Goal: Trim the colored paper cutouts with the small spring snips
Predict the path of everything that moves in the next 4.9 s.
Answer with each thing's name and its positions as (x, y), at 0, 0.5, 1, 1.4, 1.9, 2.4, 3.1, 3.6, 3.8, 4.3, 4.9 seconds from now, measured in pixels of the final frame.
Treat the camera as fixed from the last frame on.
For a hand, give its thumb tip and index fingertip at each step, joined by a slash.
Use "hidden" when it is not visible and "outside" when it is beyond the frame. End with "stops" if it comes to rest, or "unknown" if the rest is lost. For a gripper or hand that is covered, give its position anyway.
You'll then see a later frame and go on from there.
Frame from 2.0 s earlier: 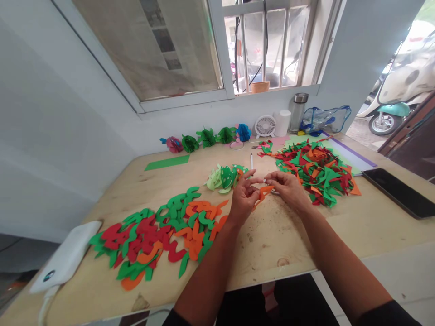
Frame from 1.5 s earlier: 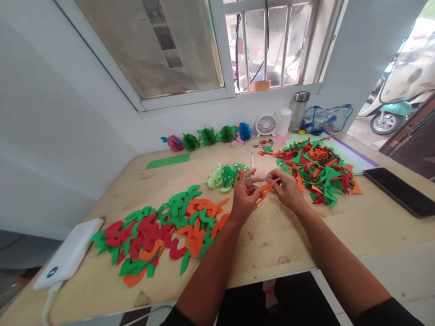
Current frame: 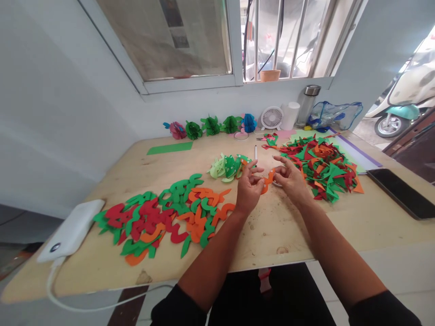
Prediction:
orange paper cutout: (268, 180) (267, 179) (267, 181) (267, 180) (256, 166) (255, 164) (255, 163) (267, 187) (266, 200) stops
left hand: (265, 181)/(258, 162) (272, 187)/(261, 159) (265, 182)/(257, 160) (267, 183)/(260, 164) (256, 174)/(247, 161) (255, 173)/(246, 162) (254, 172)/(244, 160) (265, 186)/(265, 173) (264, 184)/(264, 170) (261, 176)/(254, 159) (260, 176)/(252, 159)
right hand: (272, 175)/(273, 158) (275, 171)/(277, 157) (274, 172)/(277, 157) (275, 170)/(278, 157) (267, 178)/(262, 174) (264, 180)/(258, 174) (265, 180)/(260, 174) (276, 172)/(273, 169) (276, 172)/(273, 169) (270, 175)/(268, 174) (267, 176)/(266, 175)

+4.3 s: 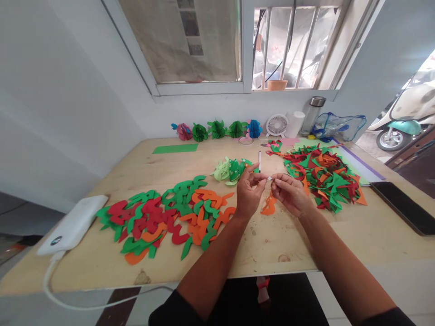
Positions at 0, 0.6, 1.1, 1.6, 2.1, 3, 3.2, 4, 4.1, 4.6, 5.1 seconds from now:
orange paper cutout: (269, 206) (269, 206) (269, 206) (269, 206) (269, 206) (269, 206) (269, 206) (269, 186) (268, 185) stops
left hand: (266, 181)/(260, 165) (265, 182)/(258, 164) (262, 182)/(256, 166) (261, 183)/(258, 167) (265, 184)/(269, 168) (262, 182)/(252, 168) (264, 184)/(255, 167) (258, 189)/(263, 164) (258, 188)/(262, 164) (264, 187)/(253, 164) (269, 185)/(254, 164)
right hand: (275, 181)/(273, 180) (273, 182)/(271, 180) (271, 183)/(268, 180) (271, 181)/(271, 182) (267, 183)/(268, 189) (270, 182)/(271, 186) (274, 180)/(275, 182) stops

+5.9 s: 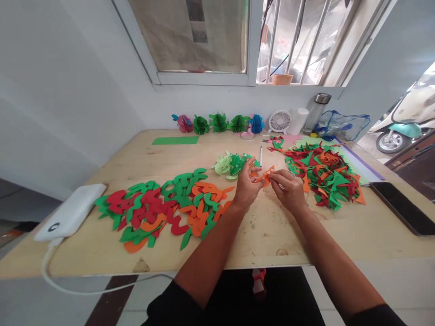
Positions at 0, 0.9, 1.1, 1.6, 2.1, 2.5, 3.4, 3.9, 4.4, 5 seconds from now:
orange paper cutout: (266, 177) (262, 175) (263, 172) (270, 172) (274, 171) (273, 173) (276, 174) (276, 176) (273, 179) (273, 179)
right hand: (272, 180)/(266, 180) (271, 182)/(263, 178) (272, 181)/(264, 176) (274, 175)/(272, 184) (272, 177)/(275, 185) (270, 178)/(275, 186) (276, 174)/(278, 184) (281, 171)/(278, 178) (285, 169)/(280, 174) (281, 171)/(279, 175)

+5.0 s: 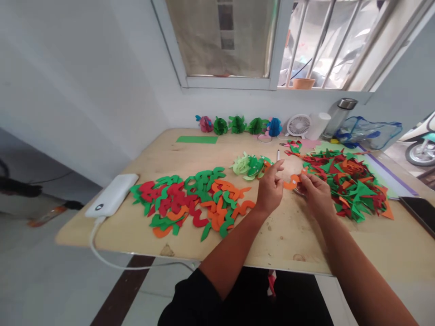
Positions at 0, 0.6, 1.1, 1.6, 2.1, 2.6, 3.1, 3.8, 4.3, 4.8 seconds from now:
orange paper cutout: (292, 183) (278, 166) (269, 154) stops
pile of curved green, red and orange cutouts: (193, 200) (193, 200) (193, 200) (193, 200) (193, 200) (216, 197) (225, 196) (243, 191) stops
left hand: (280, 182)/(284, 161) (294, 187)/(301, 167) (288, 188)/(295, 166) (253, 168)/(252, 145) (169, 188)/(155, 176) (208, 187)/(201, 175) (214, 183)/(205, 172) (231, 175)/(222, 160) (217, 167)/(210, 152) unknown
right hand: (301, 176)/(298, 180) (290, 178)/(294, 185) (271, 159)/(274, 160) unknown

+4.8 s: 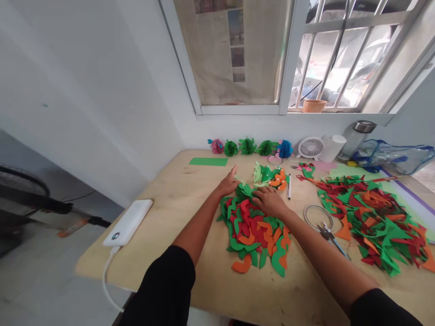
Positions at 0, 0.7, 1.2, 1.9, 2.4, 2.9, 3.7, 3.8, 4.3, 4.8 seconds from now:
right hand: (253, 199)/(252, 196) (251, 203)/(251, 199) (251, 202)/(251, 199) (264, 208)/(263, 205) (272, 217)/(268, 212) (273, 219)/(269, 213) (285, 208)/(280, 216) (288, 206)/(281, 212) (283, 211)/(278, 222) (287, 206)/(283, 207)

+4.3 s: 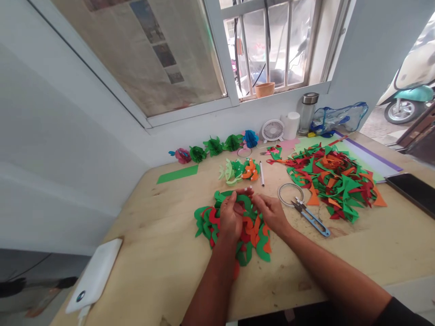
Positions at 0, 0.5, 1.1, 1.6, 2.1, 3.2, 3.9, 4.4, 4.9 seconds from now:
left hand: (238, 192)/(247, 192) (241, 194)/(247, 194) (242, 194)/(248, 195) (240, 194)/(247, 196) (265, 205)/(260, 218) (253, 201)/(258, 206) (254, 201)/(260, 205) (255, 201)/(260, 200) (255, 201)/(260, 200)
right hand: (252, 201)/(251, 213) (256, 195)/(254, 197) (257, 196)/(258, 201) (256, 200)/(257, 204) (256, 199)/(252, 188) (256, 196)/(256, 199) stops

